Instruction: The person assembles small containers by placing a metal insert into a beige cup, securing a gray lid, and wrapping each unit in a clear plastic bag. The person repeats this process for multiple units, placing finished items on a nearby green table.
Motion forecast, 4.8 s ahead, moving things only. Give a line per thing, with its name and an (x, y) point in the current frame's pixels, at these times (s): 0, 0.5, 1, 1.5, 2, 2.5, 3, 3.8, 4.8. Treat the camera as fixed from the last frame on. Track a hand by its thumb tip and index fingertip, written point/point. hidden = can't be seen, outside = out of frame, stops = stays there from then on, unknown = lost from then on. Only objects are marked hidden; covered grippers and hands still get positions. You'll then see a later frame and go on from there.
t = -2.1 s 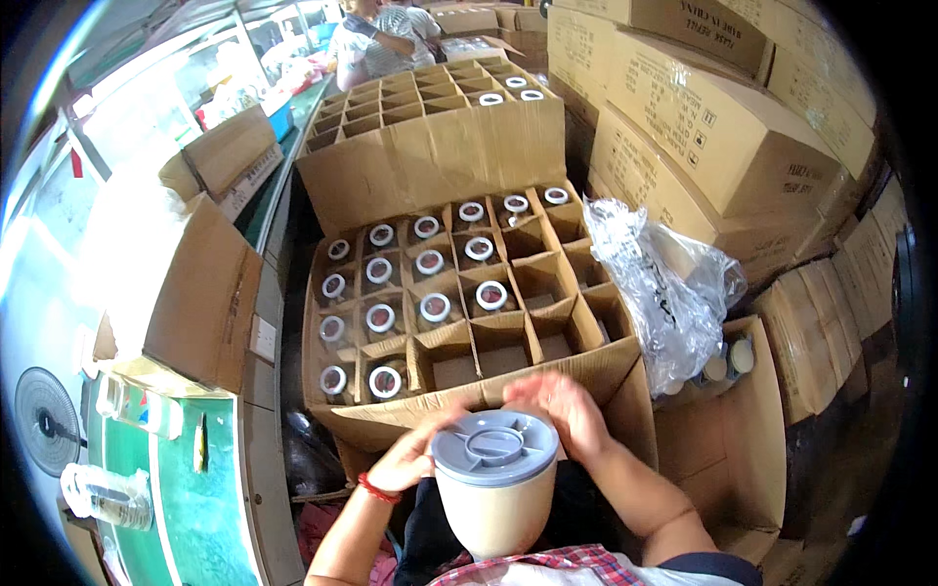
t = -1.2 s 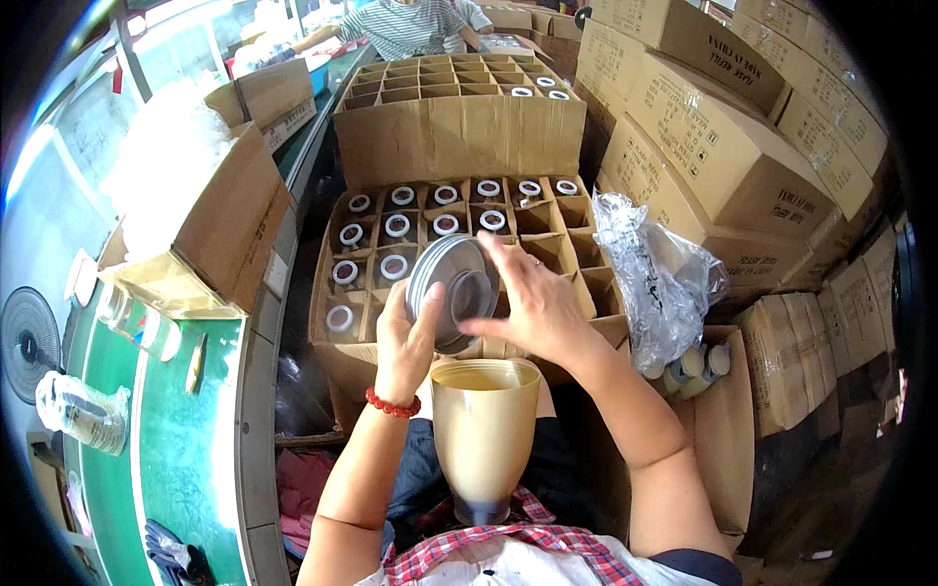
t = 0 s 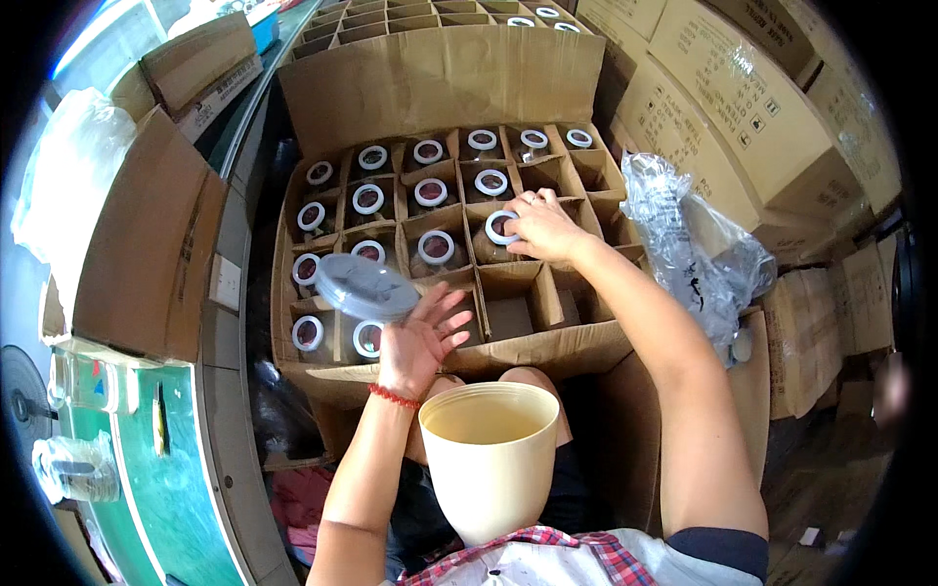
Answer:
beige cup-shaped flask shell: (490, 461) (490, 461) (490, 461) (490, 461) (490, 461) (490, 461) (496, 479) (492, 488) (502, 477)
round gray lid: (366, 287) (374, 268) (351, 281) (325, 329) (346, 335) (482, 374) (498, 411) (505, 423) (522, 409)
silver flask insert: (501, 233) (478, 296) (474, 338) (476, 409) (471, 441) (490, 426) hidden hidden hidden
left hand: (403, 302)/(443, 285) (447, 288)/(473, 267) (404, 293)/(447, 284) (364, 358)/(402, 336) (327, 387)/(327, 349) (415, 395)/(444, 358) (428, 425)/(458, 422) (451, 442)/(472, 438) (491, 440)/(497, 427)
right hand: (516, 250)/(509, 234) (516, 352)/(490, 340) (504, 261)/(489, 241) (517, 418)/(478, 373) (497, 449)/(486, 417) (559, 346)/(518, 349) (570, 411)/(546, 416) (541, 402)/(516, 389) (533, 347)/(498, 365)

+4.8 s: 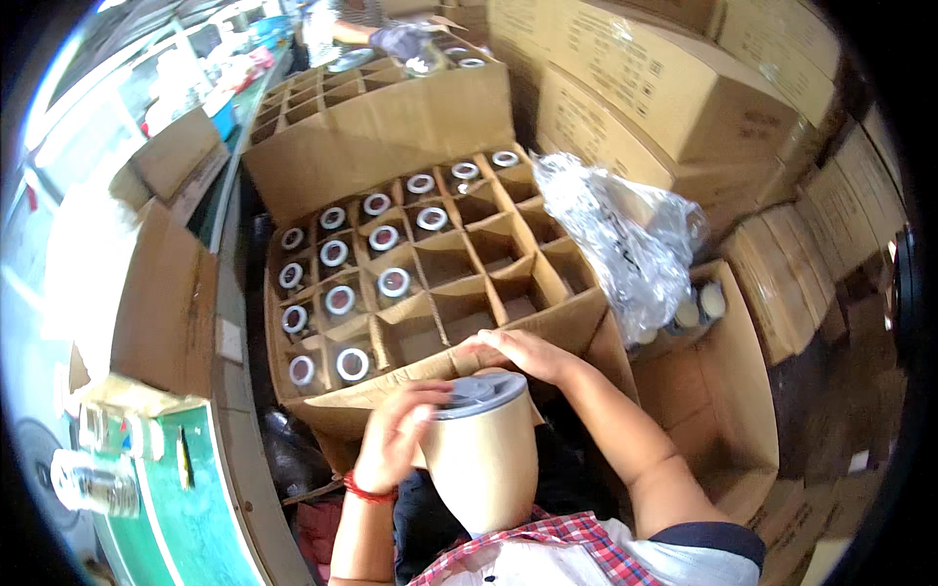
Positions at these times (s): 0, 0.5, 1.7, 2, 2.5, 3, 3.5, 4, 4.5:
beige cup-shaped flask shell: (484, 464) (480, 475) (504, 472) (482, 479) (505, 466) (484, 461) (472, 482) (497, 524) (529, 494)
round gray lid: (475, 393) (470, 405) (494, 394) (477, 411) (496, 395) (490, 411) (477, 438) (525, 460) (581, 440)
left hand: (442, 414)/(451, 406) (402, 416)/(429, 422) (507, 417)/(506, 405) (416, 437)/(440, 438) (497, 415)/(489, 401) (435, 425)/(447, 414) (389, 441)/(416, 446) (473, 475)/(483, 442) (490, 444)/(498, 429)
right hand: (476, 341)/(456, 365) (496, 397)/(484, 390) (454, 351)/(429, 387) (476, 380)/(464, 396) (454, 359)/(424, 389) (468, 344)/(440, 372) (464, 421)/(453, 410) (523, 477)/(547, 451) (615, 464)/(595, 450)

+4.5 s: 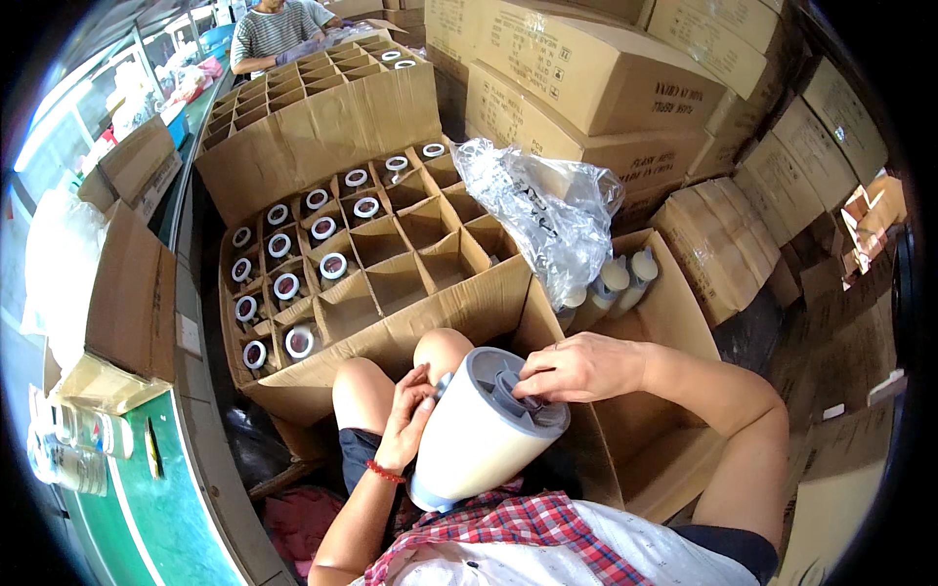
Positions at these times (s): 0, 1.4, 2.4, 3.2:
beige cup-shaped flask shell: (469, 444) (423, 435) (423, 435) (399, 420)
round gray lid: (516, 393) (410, 360) (410, 360) (365, 365)
clear plastic bag: hidden (494, 233) (408, 319) (374, 409)
left hand: (428, 402)/(435, 388) (341, 420)/(329, 403) (341, 421)/(342, 416) (365, 502)/(375, 481)
right hand: (544, 401)/(521, 388) (498, 227)/(491, 224) (472, 383)/(475, 386) (617, 309)/(623, 291)

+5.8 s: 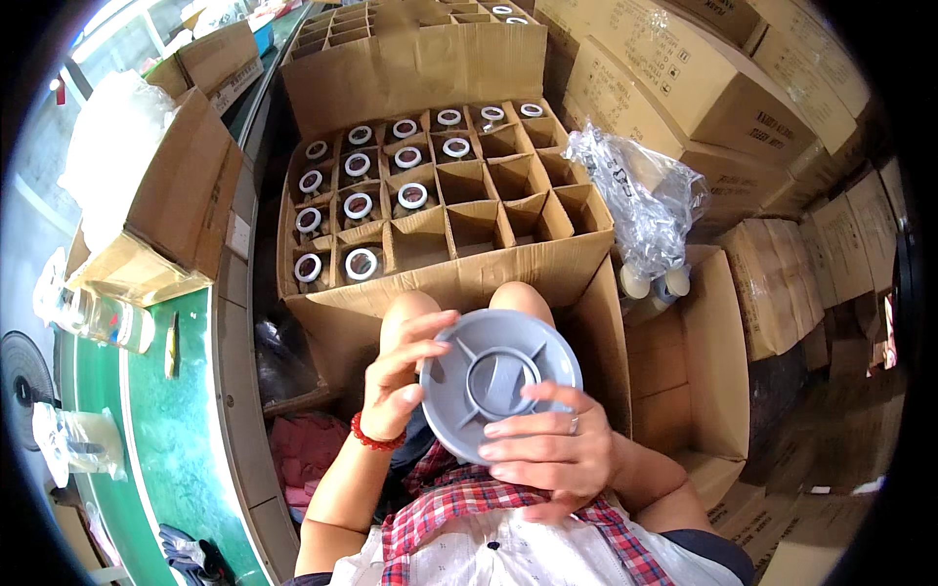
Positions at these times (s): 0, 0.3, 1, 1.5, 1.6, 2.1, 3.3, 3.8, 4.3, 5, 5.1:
beige cup-shaped flask shell: (491, 447) (485, 385) (481, 372) (478, 395) (480, 391) (482, 383) (479, 343) stops
round gray lid: (500, 384) (488, 303) (482, 297) (481, 311) (485, 308) (471, 285) (459, 256) (353, 189) (368, 198) (370, 164) (354, 170)
silver flask insert: (531, 111) (531, 111) (531, 111) (531, 111) (531, 111) (531, 111) (531, 111) (531, 111) (536, 117) (464, 126) (442, 151)
left hand: (416, 382)/(450, 339) (438, 297)/(445, 298) (553, 389)/(574, 293) (417, 269)/(452, 251) (425, 287)/(454, 251) (484, 352)/(532, 262) (428, 286)/(435, 240) (353, 202)/(373, 200) (388, 211)/(427, 214) (401, 168)/(440, 163) (387, 169)/(431, 153)
right hand: (516, 480)/(506, 445) (508, 267)/(482, 276) (441, 248)/(409, 266) (514, 276)/(486, 274) (505, 264)/(473, 265) (452, 228)/(431, 243) (500, 220)/(470, 236) (506, 120)/(512, 114) (533, 128)/(539, 122) (499, 143)/(500, 123) (483, 175)/(478, 160)

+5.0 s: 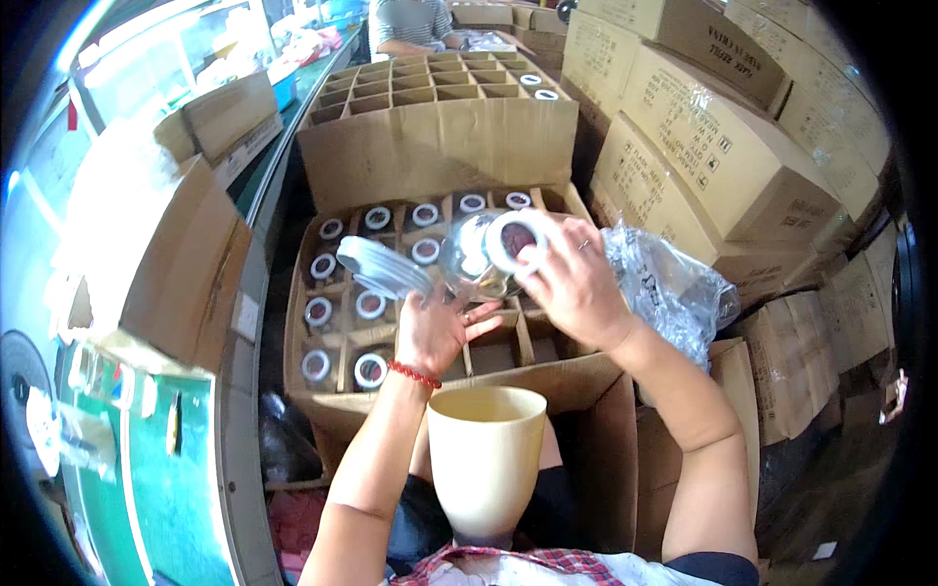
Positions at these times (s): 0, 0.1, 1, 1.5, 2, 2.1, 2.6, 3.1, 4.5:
round gray lid: (385, 270) (368, 279) (378, 301) (325, 354) (359, 356) (369, 352) (379, 357) (398, 326) (484, 404)
silver flask insert: (491, 246) (464, 284) (471, 350) (468, 406) (460, 415) (460, 413) (474, 419) (473, 420) hidden
left hand: (419, 279)/(461, 272) (404, 282)/(452, 266) (415, 319)/(455, 313) (352, 374)/(387, 362) (347, 397)/(351, 380) (358, 394)/(358, 371) (370, 399)/(367, 374) (400, 382)/(395, 355) (417, 402)/(455, 395)
right hand: (529, 275)/(531, 254) (508, 317)/(504, 305) (491, 300)/(477, 301) (512, 425)/(477, 387) (470, 442)/(494, 412) (464, 440)/(493, 410) (503, 442)/(471, 421) (451, 370)/(408, 322) (538, 406)/(519, 403)

